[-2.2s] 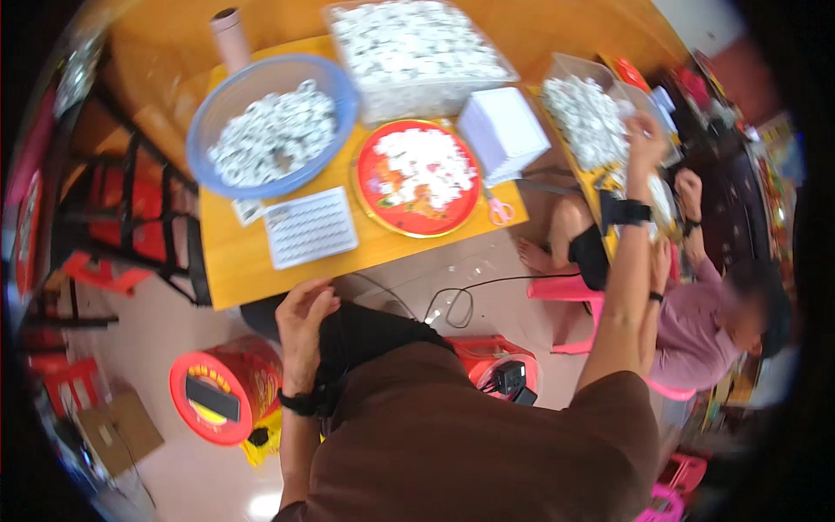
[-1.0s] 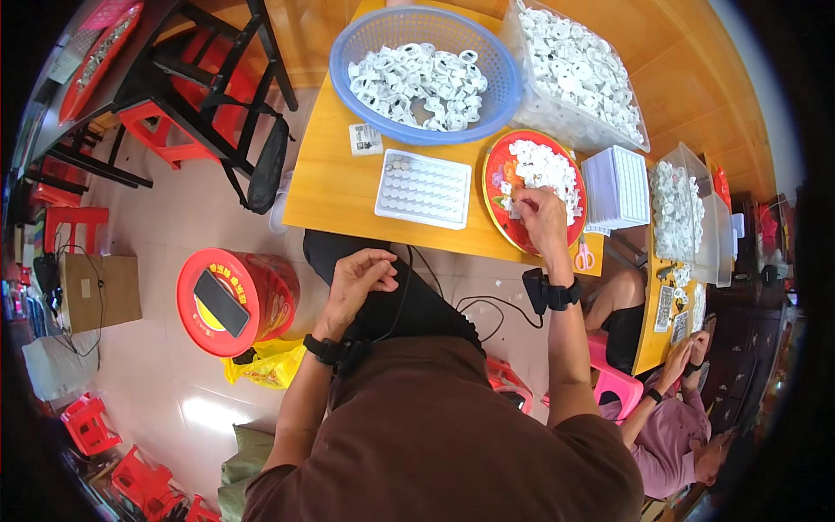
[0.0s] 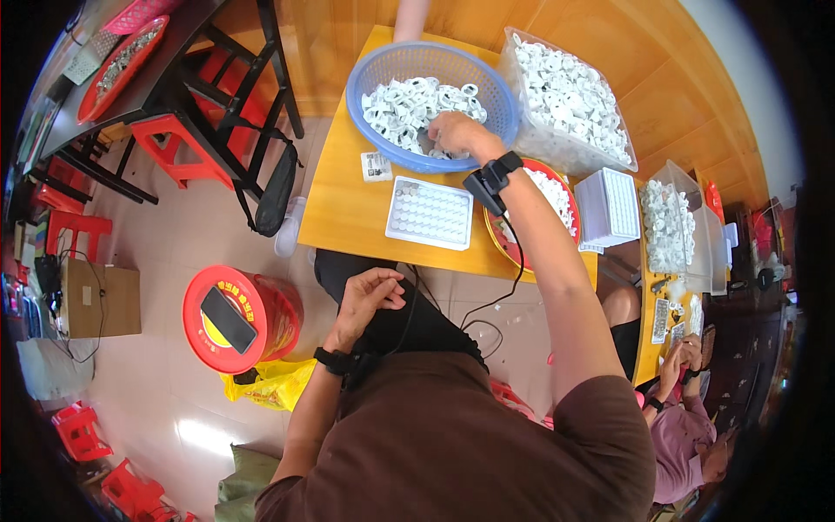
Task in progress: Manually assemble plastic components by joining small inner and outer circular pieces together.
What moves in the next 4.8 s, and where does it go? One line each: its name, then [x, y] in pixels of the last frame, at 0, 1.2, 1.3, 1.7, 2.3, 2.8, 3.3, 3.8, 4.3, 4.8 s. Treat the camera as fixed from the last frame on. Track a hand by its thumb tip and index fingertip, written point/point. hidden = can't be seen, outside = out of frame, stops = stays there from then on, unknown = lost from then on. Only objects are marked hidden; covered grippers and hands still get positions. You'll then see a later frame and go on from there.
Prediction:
white round plastic housing: hidden [398, 224] [393, 226] [399, 253] [395, 267] stops
small silver button battery: hidden hidden hidden hidden hidden hidden hidden [431, 203] [408, 251] [404, 261]
left hand: [393, 281]/[401, 278] [392, 227]/[388, 214] [386, 229]/[383, 219] [388, 244]/[393, 238] [379, 258]/[393, 247] stops
right hand: [440, 142]/[437, 139] [405, 202]/[405, 215] [409, 208]/[406, 218] [409, 250]/[406, 246] [419, 202]/[412, 188] [435, 224]/[421, 207] [432, 204]/[430, 198] [439, 206]/[437, 200] [415, 253]/[414, 238] [406, 267]/[398, 259]

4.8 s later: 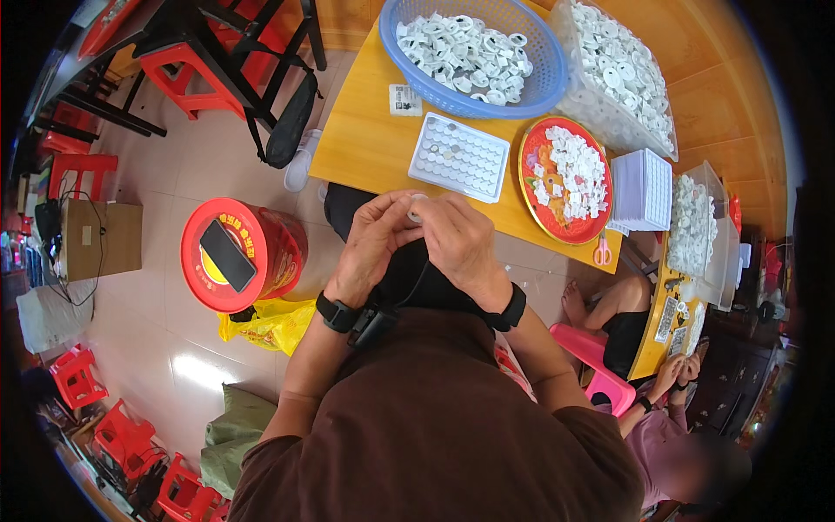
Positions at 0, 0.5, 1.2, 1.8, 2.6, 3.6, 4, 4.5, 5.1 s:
white round plastic housing: [416, 209] [421, 214] [421, 206] [410, 208] [403, 220] [413, 222] stops
small silver button battery: [427, 206] [422, 215] [423, 207] [411, 208] [405, 220] [414, 221] [412, 219] [408, 218] hidden
small silver button battery: hidden hidden hidden hidden hidden hidden [454, 145] [447, 162] [415, 217]
left hand: [403, 198]/[420, 194] [409, 203]/[425, 203] [404, 197]/[421, 196] [391, 199]/[409, 197] [385, 210]/[402, 210] [397, 212]/[416, 211] stops
right hand: [429, 214]/[421, 204] [434, 215]/[431, 192] [439, 221]/[435, 208] [446, 244]/[430, 213] [453, 446]/[463, 444] [485, 155]/[483, 147] [464, 147]/[462, 142] [457, 164]/[453, 157] [425, 216]/[424, 208]

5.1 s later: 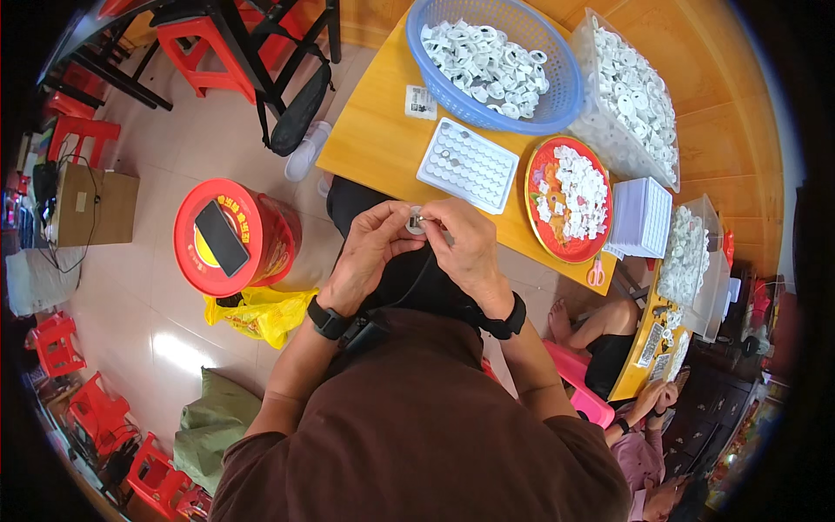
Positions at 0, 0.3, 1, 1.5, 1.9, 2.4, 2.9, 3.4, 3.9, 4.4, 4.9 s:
left hand: [400, 209]/[417, 210] [403, 209]/[420, 210] [411, 214]/[425, 215] [415, 210]/[429, 211] [416, 212]/[430, 213] [412, 208]/[430, 208] [411, 205]/[427, 208] [413, 214]/[424, 217] [405, 211]/[421, 208] [414, 217]/[428, 212] [420, 223]/[428, 214]

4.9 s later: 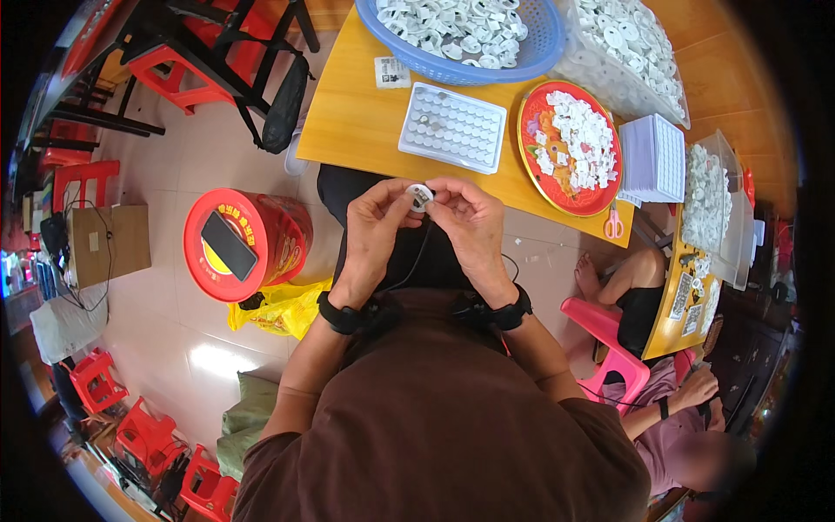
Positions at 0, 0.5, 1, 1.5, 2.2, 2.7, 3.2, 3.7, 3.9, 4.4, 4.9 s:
white round plastic housing: [419, 197] [417, 200] [412, 190] [422, 183] [402, 180] [406, 186] [421, 195] [423, 205] [423, 210] stops
small white plastic cover: hidden hidden hidden hidden [539, 154] [546, 151] [457, 188] [423, 210] stops
left hand: [410, 196]/[418, 186] [416, 205]/[420, 186] [406, 195]/[403, 170] [406, 188]/[416, 167] [381, 176]/[399, 163] [385, 182]/[406, 170] [399, 187]/[423, 180] [406, 196]/[428, 188] [406, 199]/[426, 191] [412, 206]/[429, 195] [413, 211]/[423, 200]
right hand: [427, 205]/[428, 184] [426, 206]/[426, 190] [426, 196]/[431, 178] [443, 190]/[446, 179] [544, 158]/[546, 153] [557, 151]/[554, 149] [469, 188]/[466, 177] [432, 205]/[433, 196] [433, 208]/[433, 200] [433, 215]/[434, 204] [431, 221]/[436, 207]

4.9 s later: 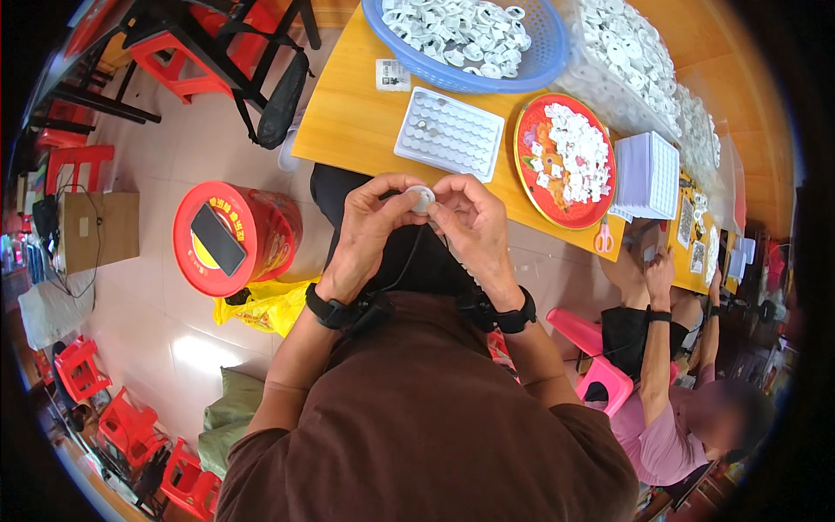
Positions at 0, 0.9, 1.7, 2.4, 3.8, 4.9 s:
white round plastic housing: [420, 200] [425, 207] [437, 203] [421, 188] hidden hidden
small white plastic cover: [420, 201] [425, 208] [437, 205] [420, 190] hidden hidden
left hand: [413, 194]/[423, 186] [418, 215]/[424, 195] [418, 221]/[432, 200] [411, 196]/[418, 185] [427, 226]/[432, 224] [425, 221]/[433, 223]
right hand: [429, 207]/[435, 194] [432, 203]/[436, 198] [436, 212]/[437, 202] [429, 194]/[430, 187] [668, 182]/[671, 176] [472, 69]/[465, 68]

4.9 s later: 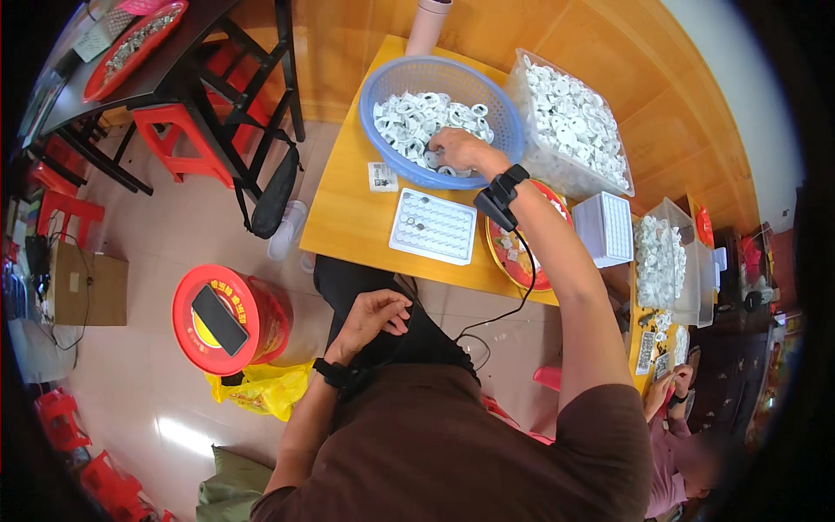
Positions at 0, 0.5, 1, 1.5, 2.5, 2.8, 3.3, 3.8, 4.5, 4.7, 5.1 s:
white round plastic housing: hidden [437, 155] [449, 200] [403, 271] [388, 277] [387, 275] [391, 277] [391, 278] stops
small silver button battery: hidden hidden hidden hidden [417, 225] [412, 242] [391, 279] stops
left hand: [402, 304]/[409, 305] [400, 303]/[407, 303] [393, 298]/[403, 297] [395, 268]/[395, 256] [370, 274]/[384, 263] [370, 272]/[383, 260] [380, 276]/[389, 264] [375, 275]/[387, 264] [366, 274]/[381, 264] unknown
right hand: [441, 153]/[435, 152] [439, 163]/[436, 155] [460, 190]/[445, 184] [414, 256]/[406, 256] [423, 228]/[424, 222] [420, 243]/[419, 237] [402, 278]/[399, 274] [402, 281]/[400, 277] [414, 222]/[413, 217] [413, 226]/[412, 220] [415, 232]/[414, 224]

